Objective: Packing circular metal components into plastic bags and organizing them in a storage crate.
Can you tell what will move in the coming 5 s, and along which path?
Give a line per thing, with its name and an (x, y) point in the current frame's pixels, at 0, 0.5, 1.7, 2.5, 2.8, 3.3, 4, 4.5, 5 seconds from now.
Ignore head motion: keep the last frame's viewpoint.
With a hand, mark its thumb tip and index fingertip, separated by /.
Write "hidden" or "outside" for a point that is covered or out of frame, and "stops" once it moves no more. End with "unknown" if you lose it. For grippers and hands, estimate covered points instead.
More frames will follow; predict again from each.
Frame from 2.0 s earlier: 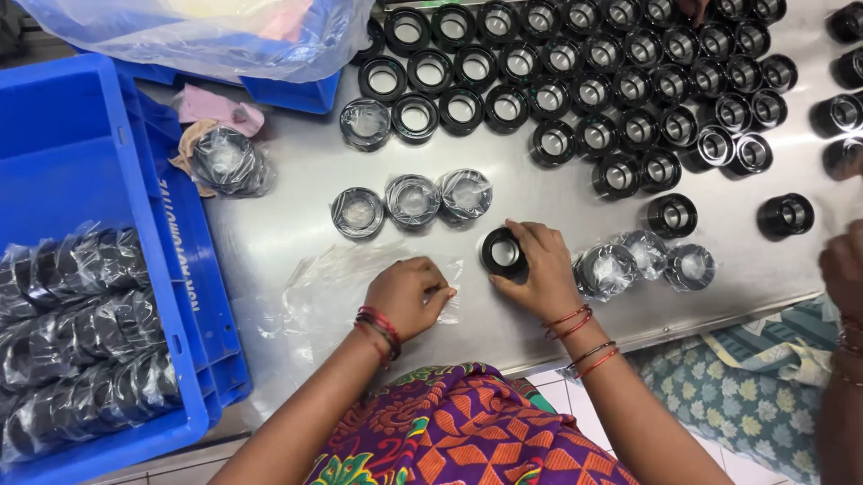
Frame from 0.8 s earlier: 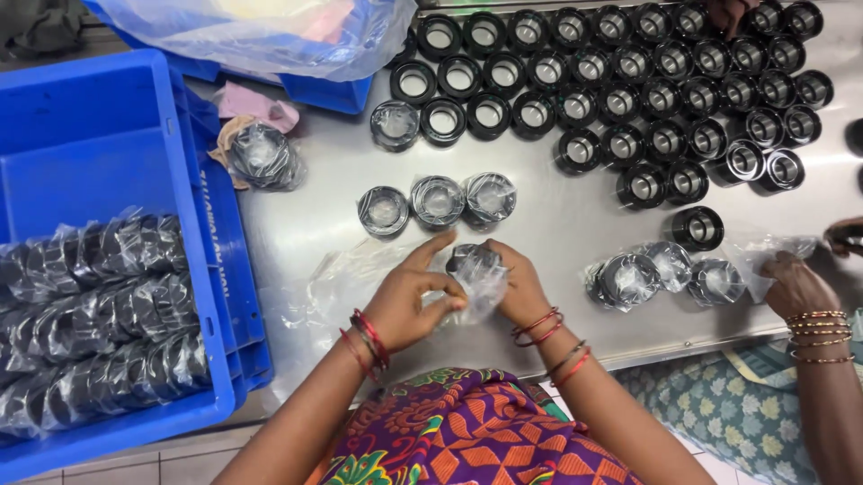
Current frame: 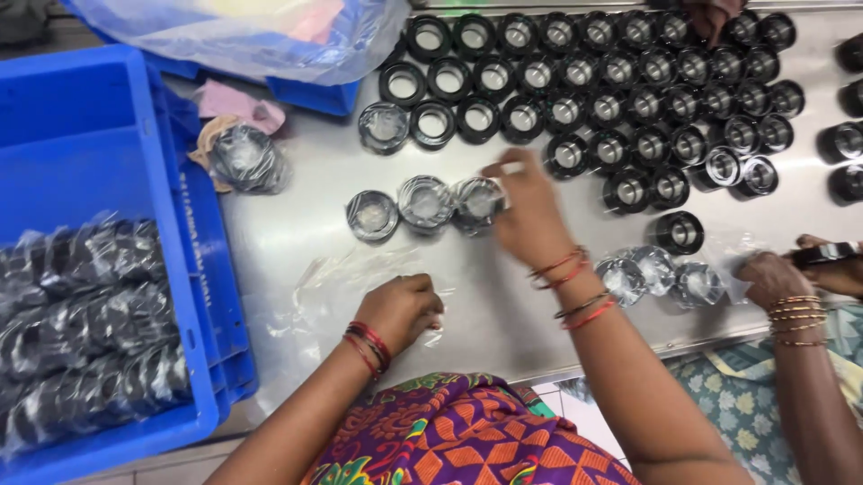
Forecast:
black metal ring: (568, 155) (563, 171) (467, 277) (485, 199) stops
black metal ring: (522, 119) (522, 119) (522, 119) (522, 119) (533, 124) (480, 292) (412, 284) (363, 210) (375, 212)
small clear plastic bag: (411, 294) (429, 275) (474, 294) (485, 199) stops
small clear plastic bag: hidden hidden hidden (404, 280) (424, 295) (450, 286) (423, 291) (366, 208) (375, 212)
small clear plastic bag: hidden hidden hidden hidden hidden hidden hidden (339, 292) (376, 295)
left hand: (436, 321)/(436, 314) (449, 281)/(451, 278) (451, 311)/(453, 307) (429, 277)/(427, 277) (450, 299)/(448, 298) (455, 285)/(459, 276) (397, 314)/(399, 306) (374, 338)/(368, 315) (376, 308)/(369, 303)
right hand: (509, 212)/(483, 178) (541, 197)/(576, 158) (470, 290)/(467, 278) (548, 160)/(538, 138) (530, 163)/(527, 105) (484, 296)/(483, 265) (421, 301)/(414, 287) (372, 230)/(365, 217) (406, 293)/(406, 281)

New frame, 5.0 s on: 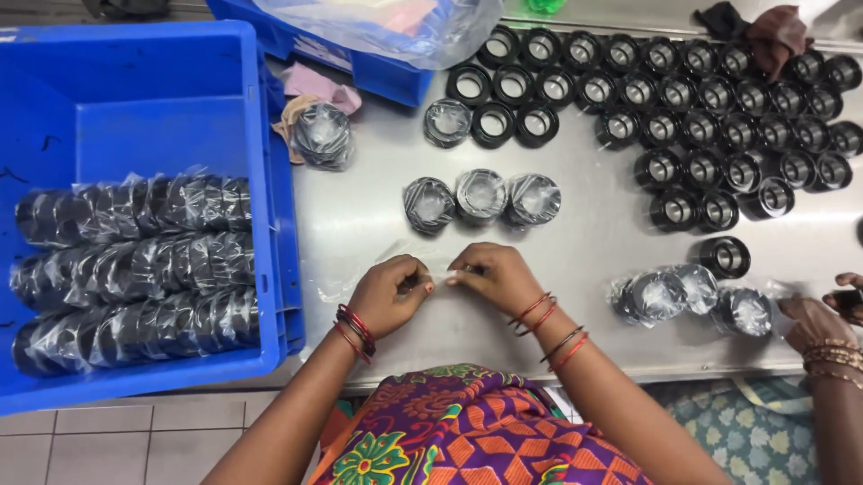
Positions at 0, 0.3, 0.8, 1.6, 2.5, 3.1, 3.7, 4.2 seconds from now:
black metal ring: (674, 210) (674, 210) (674, 210) (669, 196) (495, 286) (477, 292) (465, 261) (444, 254)
small clear plastic bag: (429, 276) (462, 273) (478, 273) (482, 267) (479, 274) (467, 304) (461, 262) (444, 254)
small clear plastic bag: hidden hidden (332, 285) (332, 285) (332, 285) (332, 285) (327, 292) (388, 314)
left hand: (430, 287)/(422, 282) (447, 299)/(446, 294) (493, 321)/(475, 294) (484, 296)/(482, 284) (472, 285)/(472, 278) (466, 338)/(466, 326) (359, 297)/(333, 279) (404, 340)/(402, 334)
right hand: (457, 277)/(457, 266) (487, 270)/(479, 264) (528, 267)/(525, 259) (665, 211)/(690, 194) (488, 295)/(502, 263) (483, 302)/(480, 285) (466, 282)/(484, 259) (549, 163)/(565, 147)

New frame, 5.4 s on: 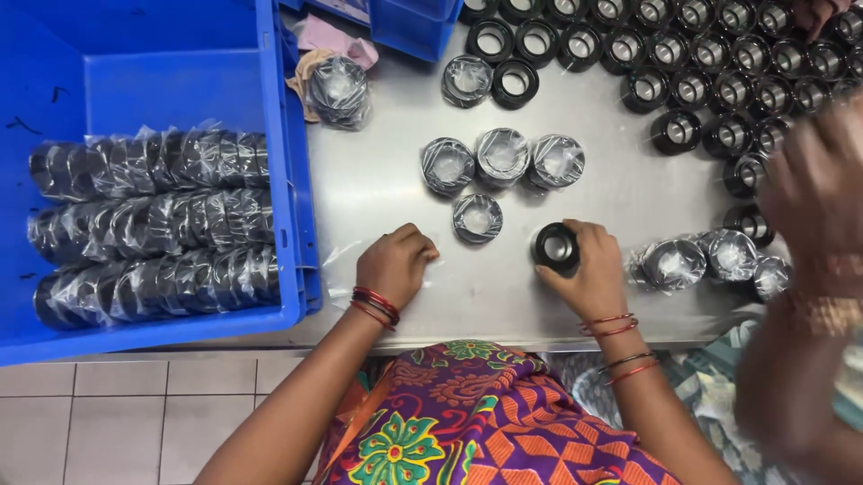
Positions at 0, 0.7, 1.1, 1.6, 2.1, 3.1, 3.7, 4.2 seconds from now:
black metal ring: (556, 248) (556, 239) (556, 239) (556, 239) (556, 239) (546, 254) (471, 278) (467, 271)
small clear plastic bag: (384, 267) (441, 278) (449, 285) (446, 272) (447, 281) (406, 243) (418, 247) (484, 288)
left hand: (431, 252)/(430, 254) (379, 261)/(398, 255) (418, 265)/(416, 268) (408, 265)/(398, 276) (425, 265)/(410, 257) (443, 288)/(442, 287) (449, 272)/(455, 263) (493, 273)/(494, 271)
right hand: (542, 270)/(568, 226) (489, 274)/(478, 234) (493, 264)/(486, 257) (489, 271)/(484, 278) (493, 277)/(493, 283) (530, 272)/(555, 217) (481, 266)/(495, 264) (461, 292)/(466, 235)

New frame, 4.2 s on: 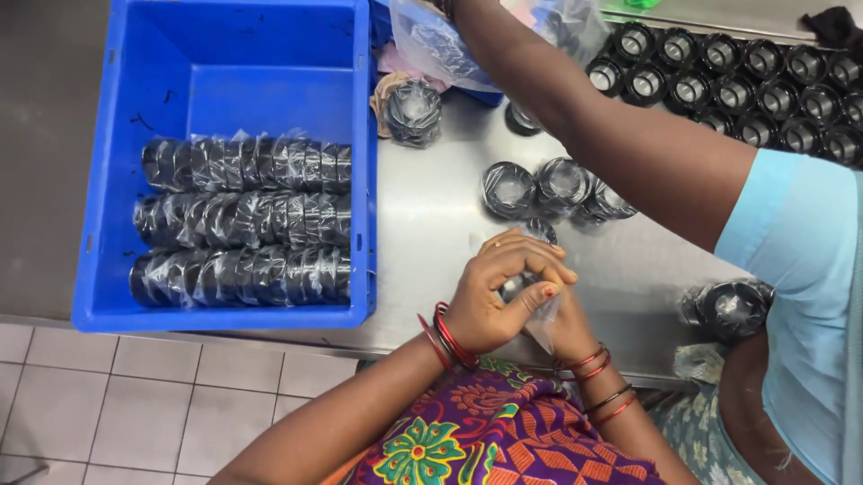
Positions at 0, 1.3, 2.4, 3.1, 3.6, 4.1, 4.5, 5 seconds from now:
black metal ring: (508, 189) (508, 189) (503, 188) (404, 262) (248, 92) hidden hidden hidden
black metal ring: (523, 286) (530, 232) stops
small clear plastic bag: (537, 304) (528, 233) stops
stack of bagged black rings: (562, 186) (562, 186) (543, 190) (460, 254) (280, 90) (257, 107) (236, 95) (237, 107)
left hand: (556, 288)/(557, 286) (485, 241)/(499, 208) (497, 209)/(516, 167) (461, 290)/(435, 219) (236, 40)/(270, 57) (270, 58)/(274, 80) (255, 98)/(268, 80) (250, 107)/(260, 48)
right hand: (506, 309)/(517, 254) (552, 255)/(550, 234) (575, 212)/(585, 173) (471, 293)/(486, 214) (291, 40)/(282, 64) (245, 26)/(275, 76) (214, 84)/(282, 56) (511, 185)/(570, 131)

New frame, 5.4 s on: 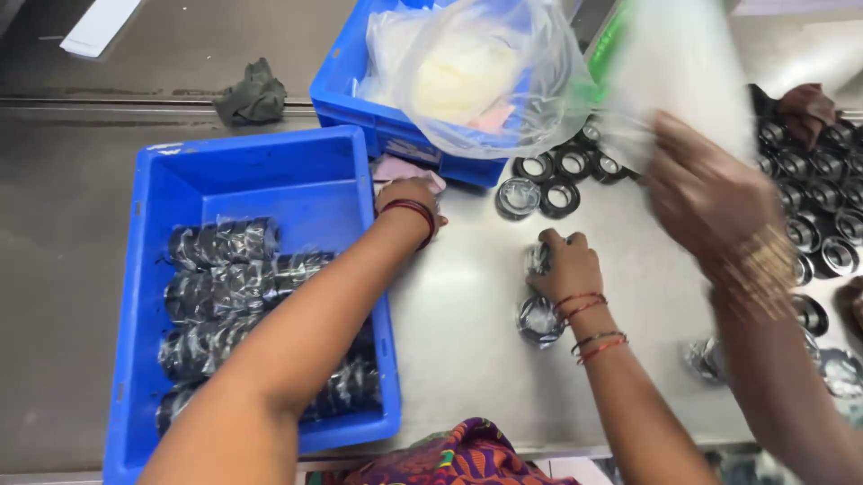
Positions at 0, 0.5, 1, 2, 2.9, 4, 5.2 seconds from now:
black metal ring: (542, 256) (563, 253) (553, 256) hidden hidden hidden hidden
stack of bagged black rings: (409, 199) (454, 258) (486, 251) (319, 194) (335, 200) (337, 208) (343, 212)
left hand: (441, 215)/(421, 187) (469, 263)/(457, 211) (500, 277)/(469, 231) (302, 169)/(319, 163) (324, 218)/(323, 170) (346, 232)/(361, 196) (353, 243)/(359, 196)
right hand: (532, 278)/(542, 239) (548, 276)/(545, 237) (525, 282)/(521, 227) (308, 199)/(333, 171) (367, 215)/(374, 174) (346, 243)/(356, 188) (364, 211)/(358, 196)

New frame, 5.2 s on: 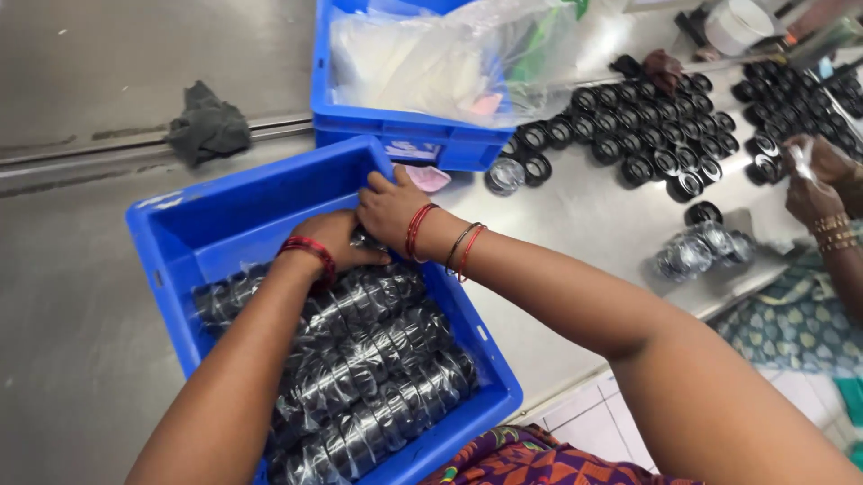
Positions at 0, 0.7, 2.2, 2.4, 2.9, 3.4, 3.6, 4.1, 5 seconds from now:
stack of bagged black rings: (361, 238) hidden hidden (349, 270) stops
bunch of bagged black rings: (701, 249) (701, 249) (635, 268) (590, 273) (479, 223) (486, 226) stops
large translucent plastic bag: (479, 61) (479, 61) (479, 61) (479, 61) (479, 61) (479, 61) (489, 79) (478, 92) (467, 87)
left hand: (384, 265)/(364, 219) (399, 232)/(383, 205) (651, 281)/(656, 228) (621, 289)/(619, 235) (518, 243)/(515, 187) (541, 199)/(536, 165) (541, 123)/(545, 104) (478, 129)/(482, 101) (470, 119)/(475, 73)
right hand: (382, 232)/(371, 218) (637, 261)/(642, 234) (660, 278)/(660, 241) (628, 282)/(624, 245) (538, 248)/(549, 202) (589, 195)/(583, 181) (564, 96)/(546, 96) (452, 121)/(442, 121) (434, 96)/(422, 78)

